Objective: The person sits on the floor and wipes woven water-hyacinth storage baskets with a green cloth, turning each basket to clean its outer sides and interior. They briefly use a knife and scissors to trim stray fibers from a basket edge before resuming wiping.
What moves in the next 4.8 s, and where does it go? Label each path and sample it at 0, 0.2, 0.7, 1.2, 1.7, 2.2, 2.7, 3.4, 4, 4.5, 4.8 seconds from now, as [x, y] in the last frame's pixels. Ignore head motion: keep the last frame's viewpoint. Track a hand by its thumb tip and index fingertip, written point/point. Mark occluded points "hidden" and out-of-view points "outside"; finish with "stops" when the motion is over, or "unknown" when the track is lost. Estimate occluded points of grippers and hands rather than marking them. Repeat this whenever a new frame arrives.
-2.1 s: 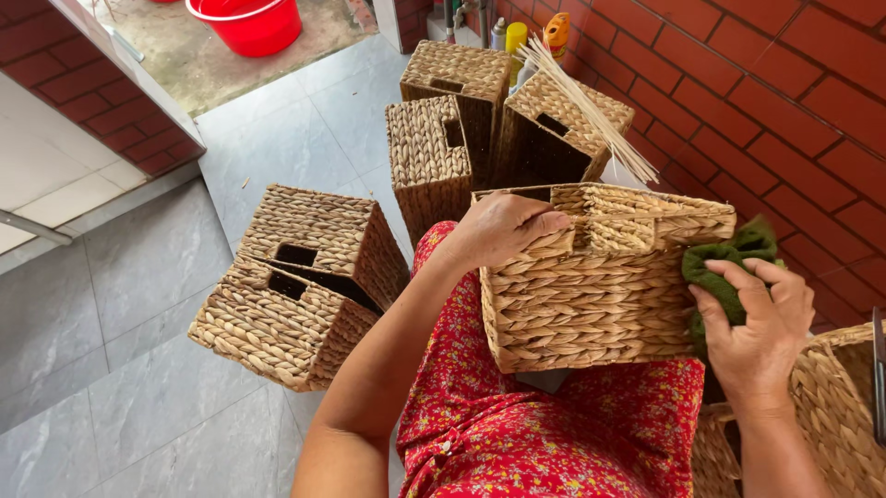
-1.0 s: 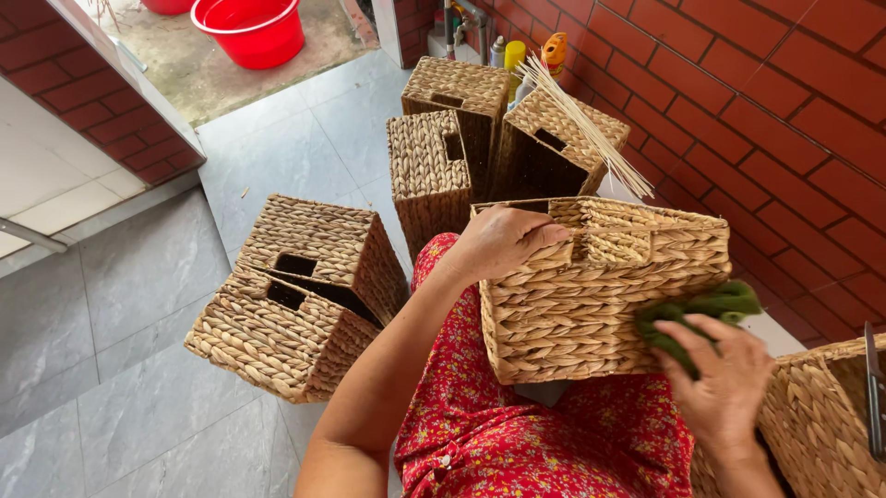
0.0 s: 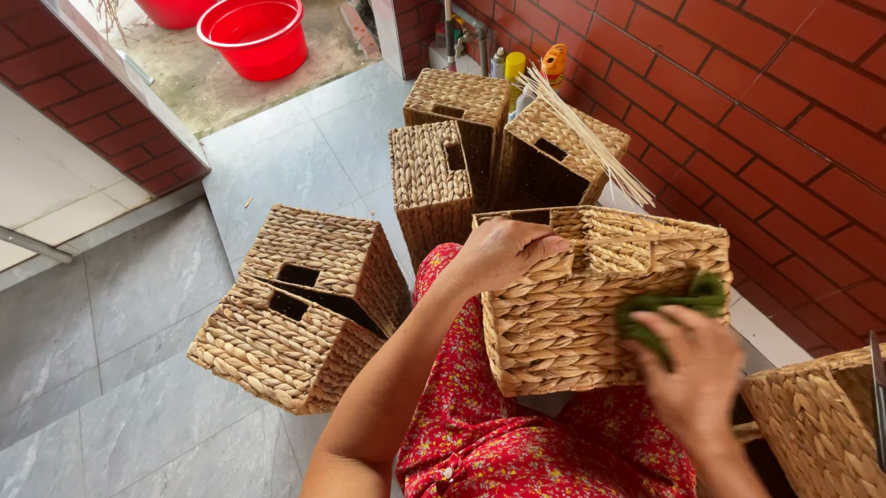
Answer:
woven water-hyacinth basket: [599, 302] [609, 300] [597, 298] [608, 299] [601, 300] [569, 310] [569, 300] [556, 289] [561, 282] [557, 280] [554, 278]
green cloth: [670, 310] [567, 302] [647, 279] [526, 286] [727, 338] [719, 363] [754, 369] [690, 342] [500, 250] [614, 244] [453, 244]
left hand: [565, 246]/[554, 246] [559, 241]/[547, 242] [562, 240]/[552, 240] [551, 235]/[549, 236] [595, 231]/[588, 236] [678, 242]/[648, 255] [463, 169]/[463, 204] [430, 215]/[447, 226] [436, 219]/[450, 227] [440, 216]/[455, 226] [435, 220]/[447, 226]
right hand: [631, 347]/[643, 319] [529, 351]/[528, 322] [632, 315]/[632, 285] [496, 339]/[490, 311] [715, 322]/[739, 308] [751, 339]/[742, 322] [771, 328]/[754, 325] [712, 316]/[715, 309] [497, 302]/[491, 268] [583, 275]/[592, 253] [443, 287]/[436, 256]

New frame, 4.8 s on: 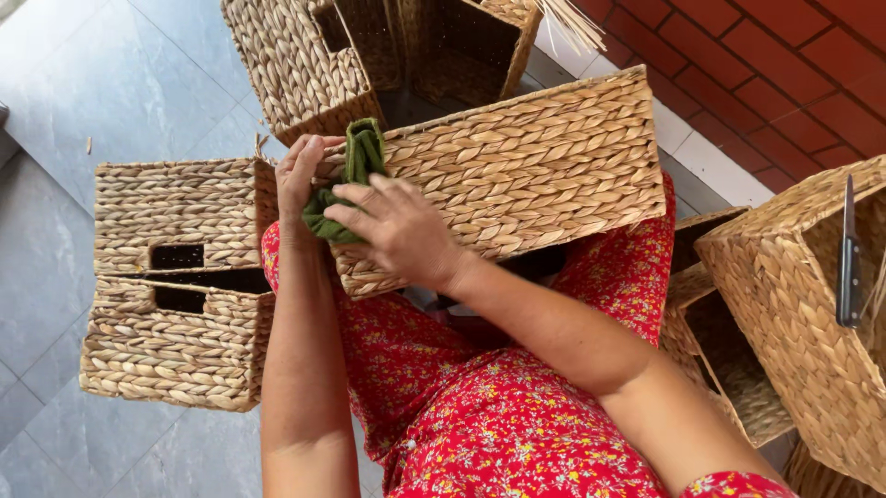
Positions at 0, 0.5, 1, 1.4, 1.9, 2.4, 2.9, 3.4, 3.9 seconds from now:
woven water-hyacinth basket: [487, 180] [474, 183] [470, 172] [472, 178] [486, 174] [487, 179] [502, 172] stops
green cloth: [346, 180] [646, 142] [354, 243] [597, 176] [379, 215] [583, 132] [385, 146] [571, 116] [440, 138]
left hand: [315, 141]/[335, 144] [310, 141]/[326, 144] [296, 142]/[312, 143] [303, 136]/[320, 138] [303, 135]/[329, 140] [308, 135]/[338, 140] [309, 118]/[346, 125] stops
right hand: [352, 239]/[326, 208] [630, 152]/[644, 128] [344, 303]/[331, 288] [589, 223]/[592, 201] [367, 289]/[350, 254] [569, 174]/[580, 146] [366, 207]/[360, 166] [573, 131]/[567, 104] [419, 199]/[407, 170]

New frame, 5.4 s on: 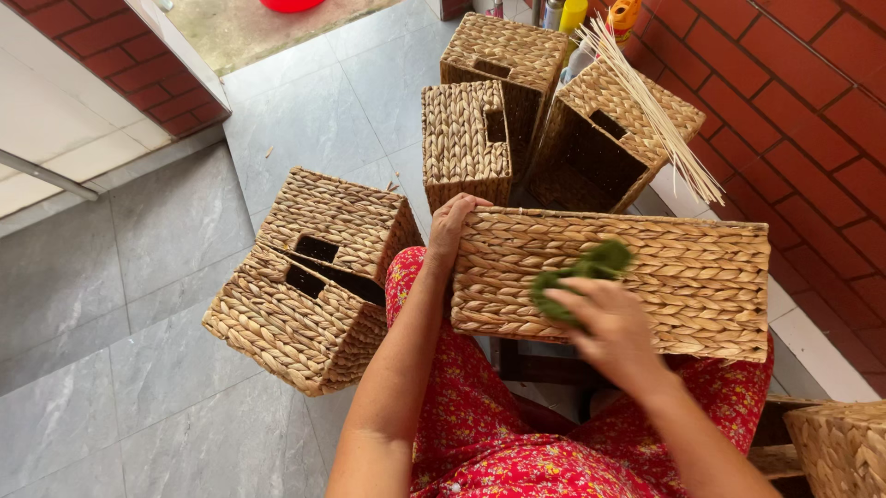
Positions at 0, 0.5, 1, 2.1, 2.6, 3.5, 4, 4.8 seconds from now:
green cloth: [579, 281] [656, 270] [557, 261] [601, 241] [630, 227] [732, 249] [493, 231] [519, 266]
right hand: [564, 328]/[552, 294] [609, 295]/[620, 263] [539, 302]/[532, 267] [592, 277]/[594, 244] [590, 261]/[599, 234] [693, 271]/[707, 252] [489, 283]/[479, 244] [497, 317]/[487, 291]

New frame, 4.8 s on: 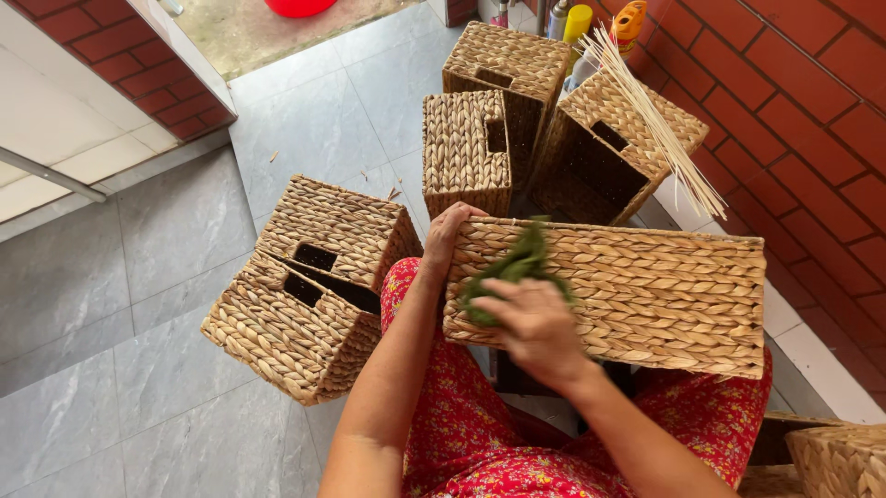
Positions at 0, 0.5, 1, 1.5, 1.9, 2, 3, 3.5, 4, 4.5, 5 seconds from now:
woven water-hyacinth basket: [605, 295] [605, 294] [605, 294] [605, 294] [600, 298] [595, 296] [563, 292] [563, 292] [562, 293] [570, 295] [581, 296]
green cloth: [515, 277] [611, 306] [585, 285] [594, 256] [691, 260] [605, 248] [622, 273] stops
black-handled knife: hidden hidden hidden hidden outside outside outside outside [838, 443] [786, 403] [748, 389]
left hand: [465, 204]/[484, 212] [465, 206]/[484, 215] [467, 208]/[486, 215] [464, 203]/[485, 213] [458, 213]/[478, 223] [453, 213]/[472, 222] [419, 226]/[423, 225] [634, 413]/[639, 401] [684, 387]/[689, 390] [686, 390]/[688, 394] [692, 395]/[696, 398]
right hand: [492, 327]/[482, 302] [622, 364]/[598, 327] [552, 330]/[550, 298] [587, 302]/[586, 272] [630, 288]/[645, 257] [554, 287]/[562, 260] outside outside [834, 461]/[822, 434] [791, 418]/[777, 393] [754, 406]/[751, 386]

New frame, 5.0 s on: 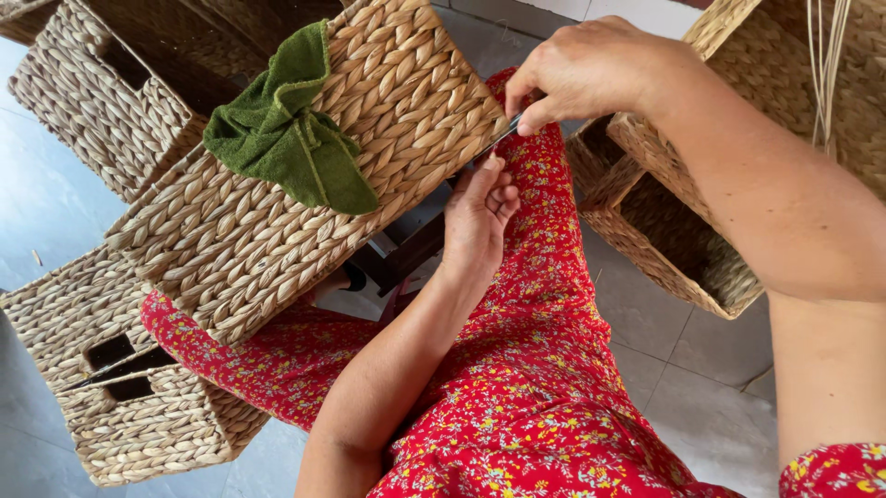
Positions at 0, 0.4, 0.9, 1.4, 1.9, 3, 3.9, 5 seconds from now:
woven water-hyacinth basket: [307, 176] [300, 170] [300, 170] [300, 170] [300, 171] [335, 153] stops
green cloth: [291, 130] [291, 130] [291, 130] [291, 130] [268, 117] [327, 141] [392, 112] [335, 212]
black-handled knife: [507, 130] [773, 36] [759, 70] [750, 22] [754, 99] stops
left hand: [492, 165]/[500, 163] [421, 228]/[429, 235] [430, 282]/[425, 251] [227, 312]/[236, 303] [167, 273]/[123, 247] [141, 245]/[121, 210] stops
right hand: [529, 137]/[523, 115] [751, 65]/[738, 35] [754, 116]/[787, 76] [689, 86]/[716, 46] [261, 194]/[235, 126] [333, 206]/[316, 174] [396, 169]/[396, 143] [364, 277]/[333, 256]

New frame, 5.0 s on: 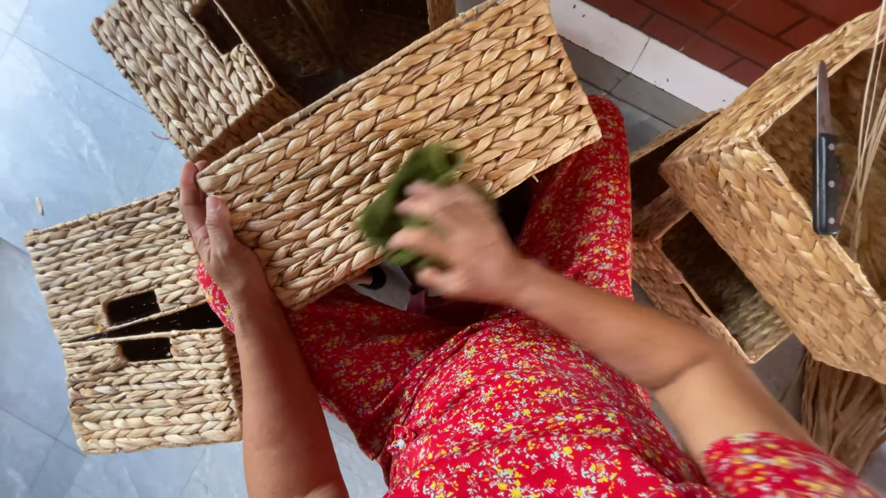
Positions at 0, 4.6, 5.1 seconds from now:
woven water-hyacinth basket: [399, 149] [409, 129] [396, 129]
green cloth: [410, 201] [611, 108] [603, 79]
left hand: [213, 201]/[188, 164] [256, 144]/[249, 118] [244, 178]/[224, 146]
right hand: [421, 269]/[401, 242] [641, 100]/[645, 75] [632, 62]/[640, 40]

